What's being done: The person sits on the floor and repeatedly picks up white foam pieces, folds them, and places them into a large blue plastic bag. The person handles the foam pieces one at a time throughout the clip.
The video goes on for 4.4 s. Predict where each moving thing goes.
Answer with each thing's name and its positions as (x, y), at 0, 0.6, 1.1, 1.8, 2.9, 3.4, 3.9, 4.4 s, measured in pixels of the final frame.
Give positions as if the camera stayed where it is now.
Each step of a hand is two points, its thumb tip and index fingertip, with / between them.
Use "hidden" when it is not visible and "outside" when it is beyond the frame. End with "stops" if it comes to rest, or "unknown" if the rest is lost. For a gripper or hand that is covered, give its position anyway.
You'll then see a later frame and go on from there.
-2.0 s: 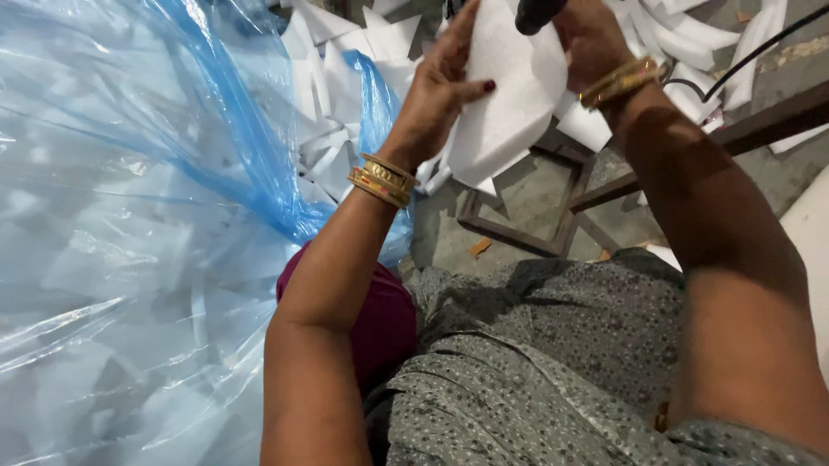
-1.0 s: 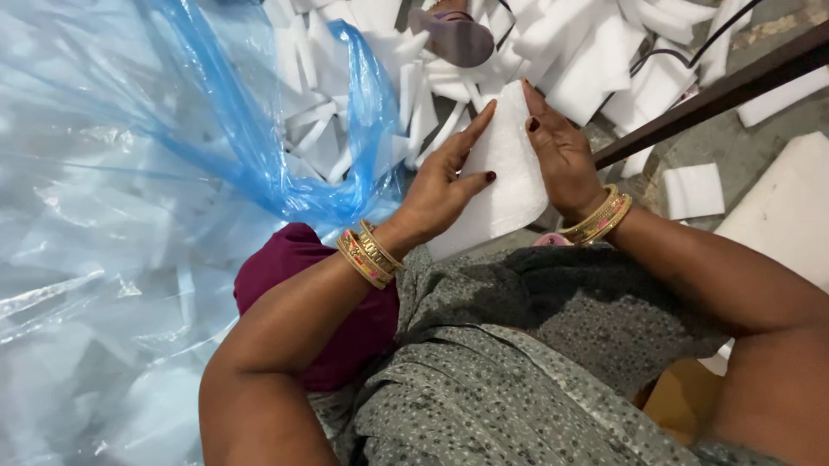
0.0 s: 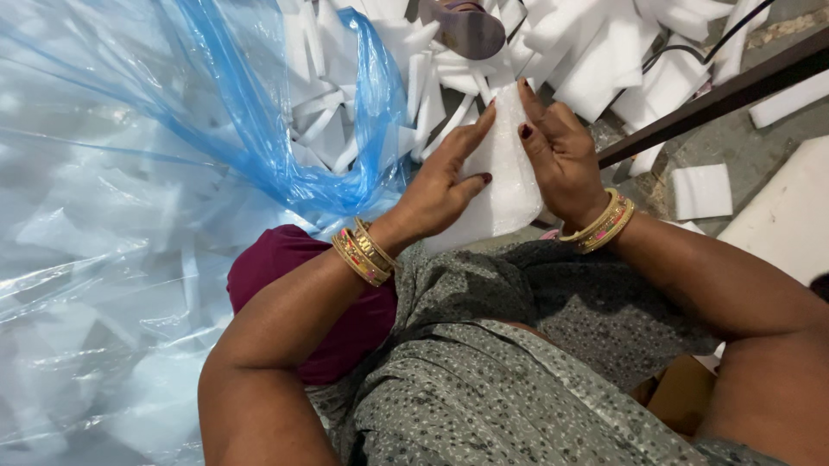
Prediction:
folded white foam corner piece: (499, 175) (473, 146) (463, 128) (508, 157) (520, 174) (528, 72) (536, 120) (528, 202)
left hand: (488, 184)/(495, 101) (457, 160)/(455, 74) (443, 138)/(415, 68) (501, 189)/(483, 95) (511, 185)/(507, 107) (511, 80)/outside (529, 132)/(519, 40) (522, 211)/(514, 129)
right hand: (522, 131)/(521, 86) (495, 183)/(507, 106) (467, 210)/(465, 198) (542, 121)/(537, 84) (552, 105)/(538, 97) outside (561, 42)/(530, 34) (543, 133)/(522, 117)

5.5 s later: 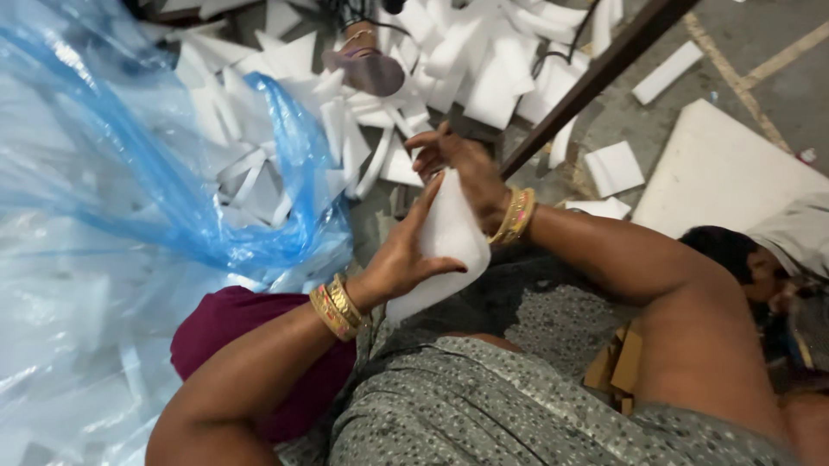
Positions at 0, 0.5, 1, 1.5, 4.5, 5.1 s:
folded white foam corner piece: (447, 243) (405, 203) (407, 199) (350, 249) hidden hidden
left hand: (465, 270)/(440, 173) (427, 240)/(372, 136) (429, 234)/(377, 131) (355, 227)/(351, 207) (268, 128)/(268, 115) (350, 211)/(350, 188)
right hand: (447, 126)/(408, 148) (473, 182)/(408, 126) (477, 195)/(404, 124) (411, 196)/(393, 157) (438, 289)/(441, 285) (556, 217)/(568, 218)

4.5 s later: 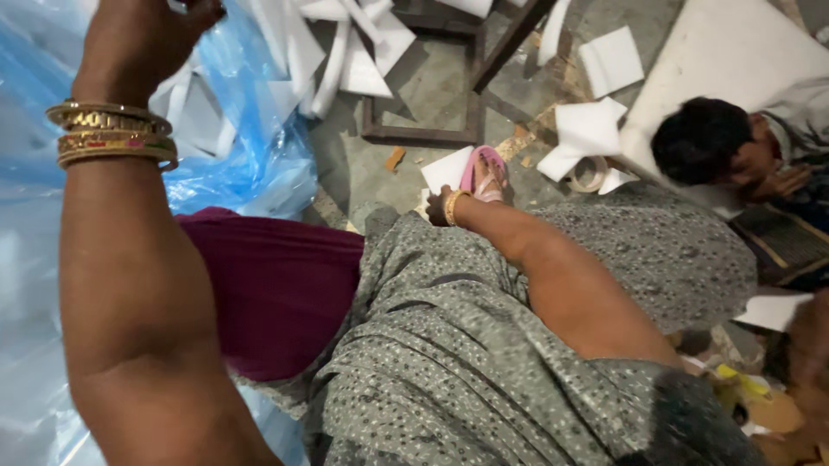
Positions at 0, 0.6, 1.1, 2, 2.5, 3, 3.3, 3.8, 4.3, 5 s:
long white foam strip: (560, 160) (560, 160) (560, 160) (498, 131) (323, 86) (259, 89) (250, 88) (242, 88) (255, 86) (308, 115)
white foam triangle: (447, 170) (447, 170) (447, 170) (447, 170) (447, 170) (457, 190) (430, 178) (299, 45) outside (362, 27)
white foam rectangle: (589, 127) (589, 127) (596, 112) (510, 90) stops
left hand: (230, 29)/(228, 14) (340, 131)/(336, 105) (344, 127)/(341, 92) (342, 124)/(335, 103) (312, 25)/(325, 41) outside/(279, 5) outside/(261, 7) (243, 2)/outside (242, 17)/outside (254, 17)/(316, 62)
right hand: (438, 222)/(440, 219) (562, 138)/(574, 139) (550, 148)/(571, 149) (503, 130)/(513, 134) (381, 133)/(363, 117) (462, 192)/(447, 166) (439, 164)/(439, 142) (358, 9)/outside (386, 25)/outside (415, 10)/outside

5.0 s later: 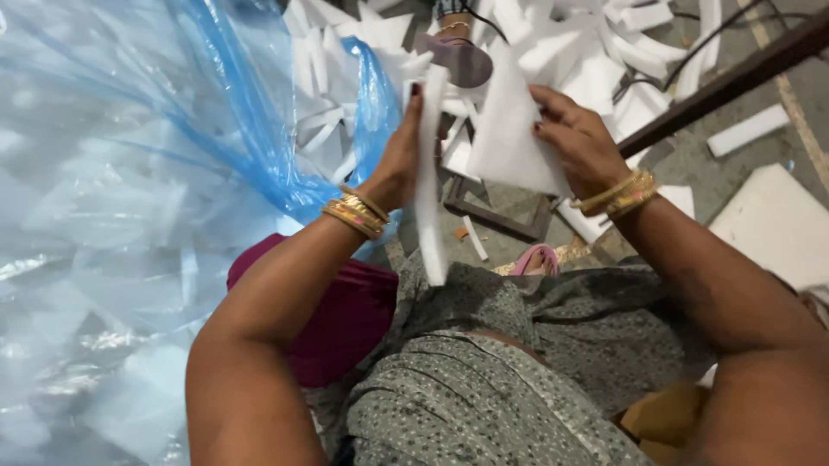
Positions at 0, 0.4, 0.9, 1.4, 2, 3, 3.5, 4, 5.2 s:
long white foam strip: (429, 175) (448, 207) (456, 211) (466, 201) (503, 80) (466, 207) (454, 206) (415, 185) (308, 150)
white foam triangle: (512, 136) (483, 176) (491, 178) (499, 166) (541, 60) (504, 175) (494, 181) (461, 210) (336, 145)
left hand: (413, 94)/(439, 136) (443, 125)/(456, 109) (451, 128)/(468, 120) (456, 125)/(475, 122) outside/(533, 17) (456, 130)/(465, 110) (448, 131)/(448, 100) (416, 130)/(416, 121) (298, 88)/(254, 38)
right hand: (536, 128)/(524, 89) (499, 167)/(492, 125) (504, 171)/(499, 132) (509, 162)/(501, 125) (544, 37)/(545, 33) (516, 161)/(504, 118) (504, 168)/(496, 123) (466, 230)/(463, 225) (452, 192)/(455, 175)

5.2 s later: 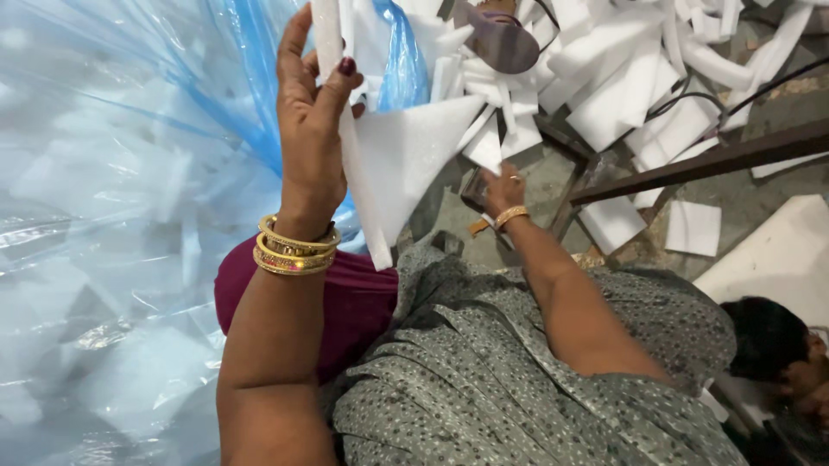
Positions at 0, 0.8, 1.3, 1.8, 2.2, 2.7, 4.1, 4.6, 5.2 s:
long white foam strip: (350, 136) (366, 116) (443, 175) (468, 189) (483, 185) (508, 146) (501, 204) (500, 208) (510, 192)
white foam triangle: (404, 153) (386, 156) (456, 225) (489, 245) (503, 235) (538, 197) (532, 244) (530, 248) (534, 235)
white foam triangle: (484, 146) (495, 160) (491, 159) (515, 192) (528, 169) (556, 124) (550, 176) (548, 181) (564, 167)
left hand: (349, 68)/(306, 7) (390, 86)/(358, 17) (471, 141)/(459, 88) (492, 144)/(489, 108) (494, 133)/(504, 106) (516, 81)/(536, 89) (507, 157)/(513, 104) (508, 162)/(510, 111) (530, 194)/(522, 132)
right hand: (481, 183)/(487, 166) (504, 143)/(502, 131) (483, 124)/(490, 101) (525, 185)/(519, 131) (539, 161)/(538, 115) (566, 117)/(561, 78) (562, 163)/(556, 117) (557, 167)/(550, 122) (572, 160)/(572, 118)

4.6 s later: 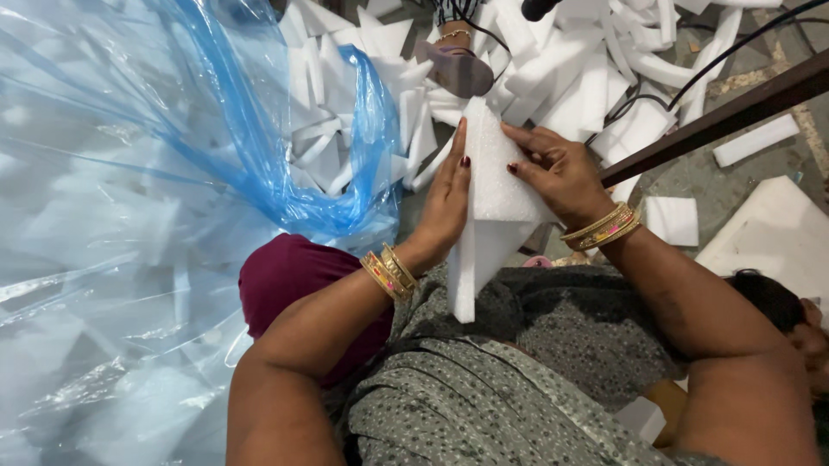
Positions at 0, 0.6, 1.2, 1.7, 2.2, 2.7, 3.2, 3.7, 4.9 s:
long white foam strip: (466, 211) (474, 196) (454, 207) (451, 200) (471, 231) (526, 189) (514, 208) (517, 208) (516, 126)
white foam triangle: (499, 246) (502, 234) (488, 230) (497, 211) (469, 183) (475, 200) (476, 214) (481, 211) (484, 138)
white foam triangle: (501, 179) (514, 166) (495, 172) (490, 148) (517, 148) (514, 139) (498, 155) (499, 154) (503, 75)
left hand: (468, 168)/(464, 120) (493, 196)/(479, 140) (460, 185)/(455, 154) (450, 164)/(455, 149) (462, 194)/(510, 204) (446, 189)/(421, 143) (464, 178)/(453, 136) (484, 197)/(471, 129) (490, 114)/(478, 45)
right hand: (513, 168)/(502, 127) (529, 161)/(524, 122) (572, 96)/(611, 61) (557, 129)/(544, 120) (547, 183)/(521, 134) (570, 131)/(561, 106) (517, 142)/(497, 120) (519, 128)/(500, 122) (523, 48)/(495, 30)

